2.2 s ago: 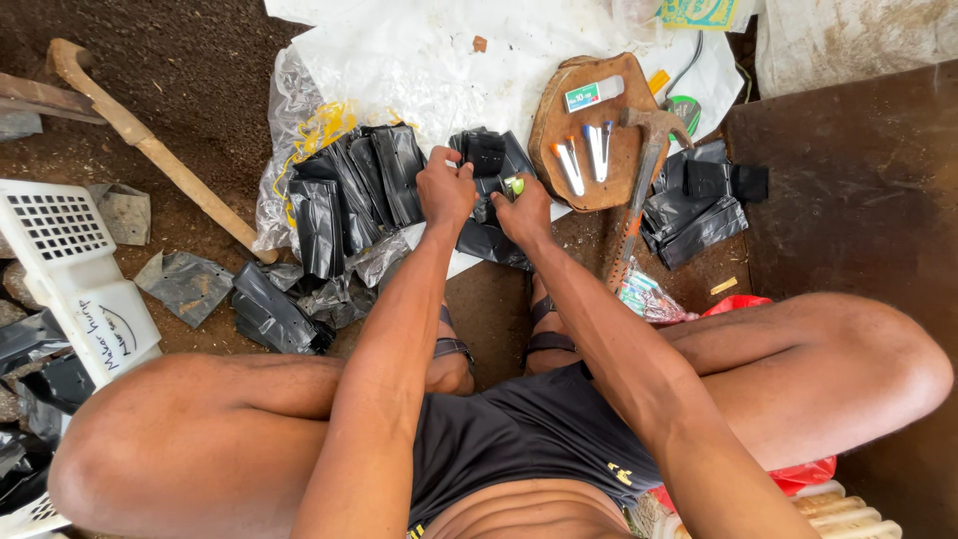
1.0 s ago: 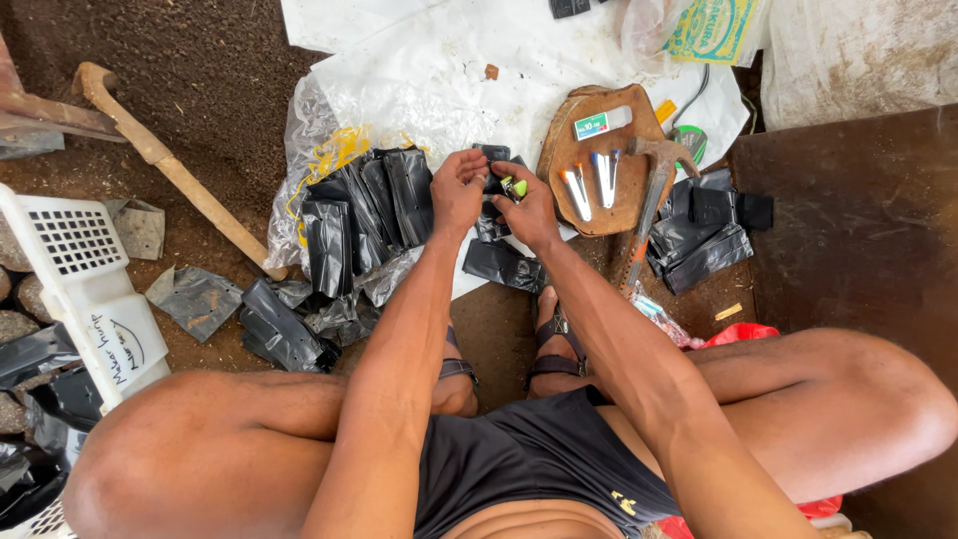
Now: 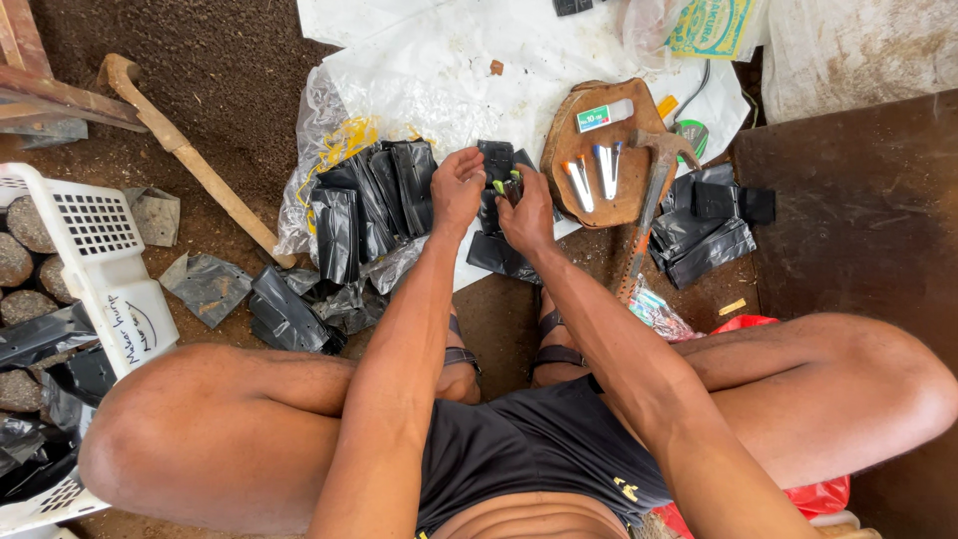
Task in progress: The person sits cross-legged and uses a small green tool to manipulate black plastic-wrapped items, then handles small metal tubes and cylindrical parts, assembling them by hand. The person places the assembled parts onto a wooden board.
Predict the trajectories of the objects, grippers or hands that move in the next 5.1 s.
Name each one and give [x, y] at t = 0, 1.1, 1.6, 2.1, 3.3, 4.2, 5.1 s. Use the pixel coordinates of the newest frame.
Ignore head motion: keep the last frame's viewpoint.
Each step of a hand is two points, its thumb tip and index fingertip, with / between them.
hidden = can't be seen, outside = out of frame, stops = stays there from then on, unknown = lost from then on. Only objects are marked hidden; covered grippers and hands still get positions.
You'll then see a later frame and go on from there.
orange stapler: [579, 183] [565, 181] [566, 174] [530, 123] [597, 93] [580, 89] [524, 130]
left hand: [480, 176]/[476, 149] [494, 171]/[488, 154] [561, 188]/[540, 173] [542, 147]/[523, 136] [587, 121]/[587, 89] [585, 123]/[569, 86] [539, 142]/[521, 149]
right hand: [497, 194]/[517, 159] [550, 178]/[562, 171] [561, 191]/[571, 180] [634, 100]/[635, 93] [609, 102]/[619, 93] [609, 104]/[617, 99] [589, 144]/[590, 142]

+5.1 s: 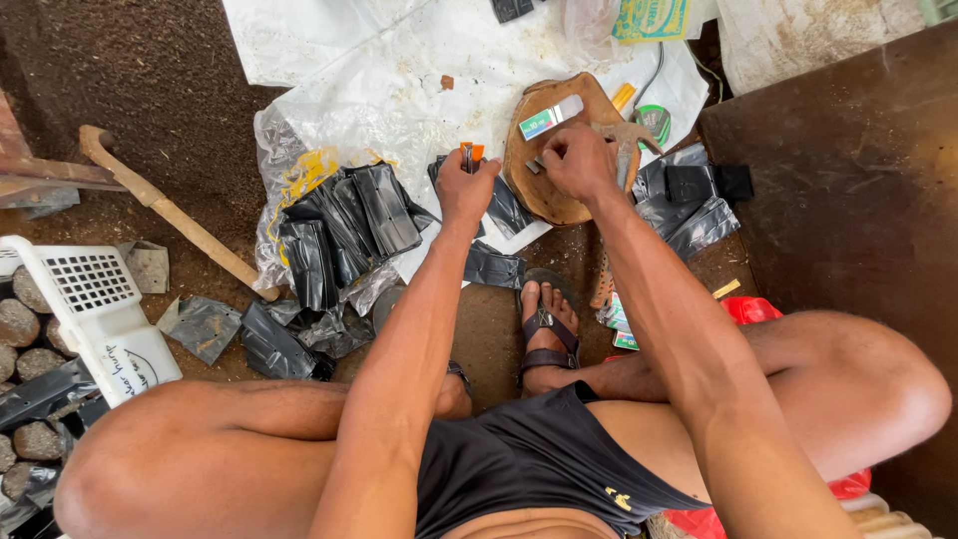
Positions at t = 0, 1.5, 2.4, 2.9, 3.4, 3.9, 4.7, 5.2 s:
orange stapler: [472, 156] [505, 230] [501, 242] [493, 230] [522, 253] [518, 258] [490, 300] [492, 268]
left hand: [496, 161]/[480, 171] [496, 247]/[494, 222] [471, 253]/[482, 233] [443, 253]/[433, 233] [514, 267]/[509, 280] [522, 259]/[511, 290] [511, 276]/[526, 282] [501, 244]/[518, 241]
right hand: [548, 156]/[549, 154] [512, 240]/[514, 222] [536, 240]/[525, 233] [558, 220]/[550, 197] [527, 252]/[503, 227] [512, 270]/[485, 246] [532, 247]/[516, 236] [554, 196]/[539, 174]

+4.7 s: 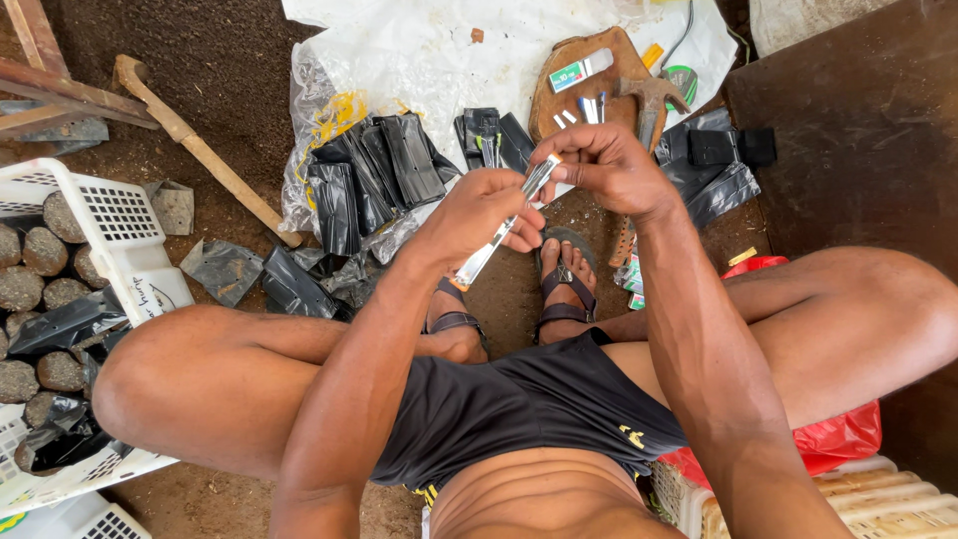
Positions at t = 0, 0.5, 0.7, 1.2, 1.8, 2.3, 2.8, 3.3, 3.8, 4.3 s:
orange stapler: [506, 222] [509, 193] [486, 182] [488, 182] [500, 212] [493, 206] [494, 195] [492, 182] [482, 172] [491, 178]
left hand: [529, 195]/[543, 205] [520, 165]/[536, 170] [495, 155]/[498, 150] [496, 157]/[505, 158] [510, 190]/[514, 194] [500, 184]/[502, 184] [498, 179]/[500, 174] [497, 178]/[496, 160] [490, 175]/[482, 152] [500, 185]/[490, 161]
right hand: [551, 170]/[535, 158] [574, 125]/[560, 102] [594, 116]/[593, 97] [554, 129]/[561, 117] [548, 122]/[555, 116] [569, 146]/[575, 144] [577, 143]/[565, 132] [571, 149]/[571, 131] [498, 166]/[505, 144] [502, 180]/[506, 158]

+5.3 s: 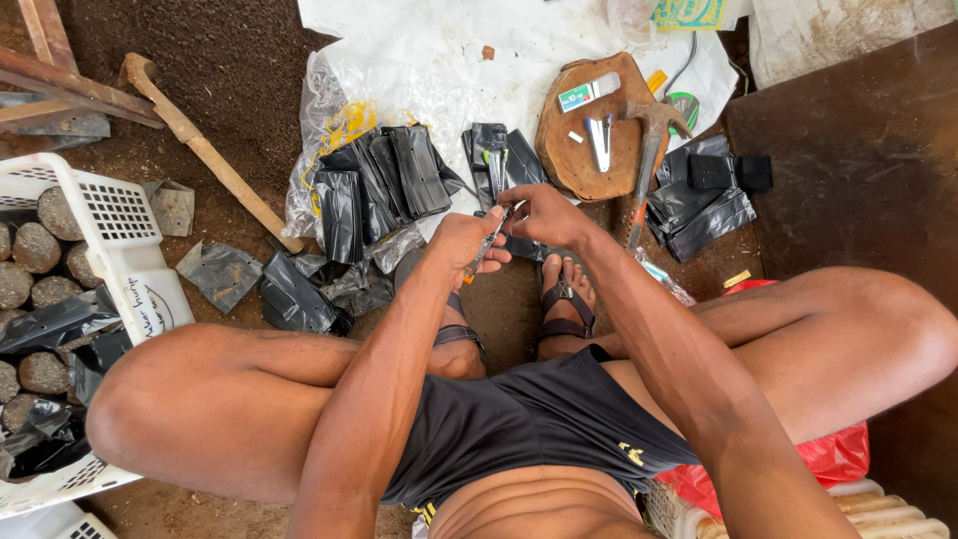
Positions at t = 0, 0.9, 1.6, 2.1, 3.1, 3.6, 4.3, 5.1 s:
green stapler: [495, 169] [495, 169] [495, 169] [501, 162] [515, 190] [515, 185] [524, 165] [556, 183]
orange stapler: [489, 240] [469, 203] [475, 137] [488, 146] stops
left hand: [499, 210]/[501, 232] [473, 201]/[471, 204] [492, 209]/[482, 206] [483, 206]/[476, 203] [502, 202]/[508, 185] [519, 197]/[513, 188] [494, 168]/[485, 158] [547, 175]/[535, 210]
right hand: [517, 232]/[502, 198] [487, 241]/[495, 216] [507, 137]/[505, 137] [494, 188]/[522, 175] [510, 205]/[513, 171] [520, 202]/[538, 174] [583, 145]/[582, 134] [551, 192]/[539, 170]

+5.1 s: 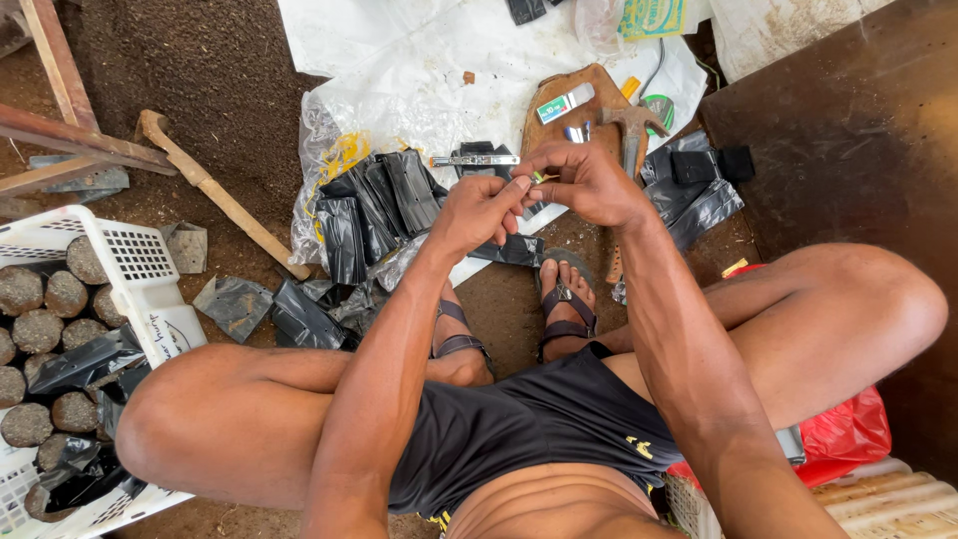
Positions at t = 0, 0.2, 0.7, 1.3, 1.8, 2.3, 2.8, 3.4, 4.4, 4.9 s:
green stapler: [528, 183] [518, 194] [511, 215] [483, 199] [484, 186] [474, 186] [450, 162] [461, 176] [459, 195] [459, 229]
small strip of staples: [558, 144] [558, 144] [558, 144] [558, 144] hidden hidden hidden hidden [475, 179] hidden
left hand: [526, 179]/[519, 214] [517, 184]/[521, 209] [498, 213]/[536, 191] [493, 177]/[494, 174] [495, 177]/[490, 179] [476, 158]/[484, 170] [466, 173]/[456, 157] [486, 191]/[464, 170] [462, 169]/[473, 165] [479, 198]/[493, 192]
right hand: [531, 195]/[517, 174] [527, 196]/[513, 177] [546, 176]/[536, 163] [592, 133]/[594, 122] [556, 150]/[557, 143] [535, 139]/[540, 133] [481, 184]/[467, 151] [493, 203]/[465, 153] [488, 196]/[487, 185] [499, 189]/[498, 185]

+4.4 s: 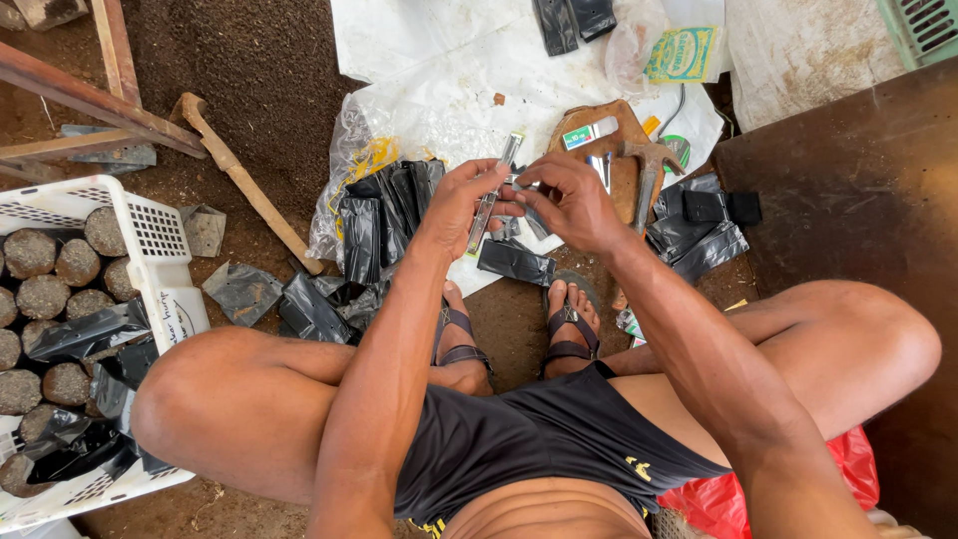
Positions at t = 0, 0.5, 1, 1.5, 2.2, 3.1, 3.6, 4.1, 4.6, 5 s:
green stapler: [493, 195] [490, 226] [492, 230] [514, 235] [503, 210] [502, 232] [507, 234] [501, 242] [505, 235] [518, 206]
left hand: [499, 170]/[507, 170] [510, 200]/[522, 197] [512, 206]/[523, 206] [505, 225]/[484, 265] [502, 196]/[506, 224] [500, 202]/[517, 209] [507, 206]/[525, 211] [505, 208]/[520, 216] [513, 207]/[528, 225] [518, 214]/[527, 223]
right hand: [522, 197]/[523, 186] [533, 191]/[532, 188] [537, 206]/[536, 202] [524, 242]/[513, 224] [516, 216]/[517, 172] [510, 199]/[509, 200] [533, 207]/[530, 176] [519, 208]/[522, 211] [523, 204]/[530, 188] [524, 209]/[526, 180]

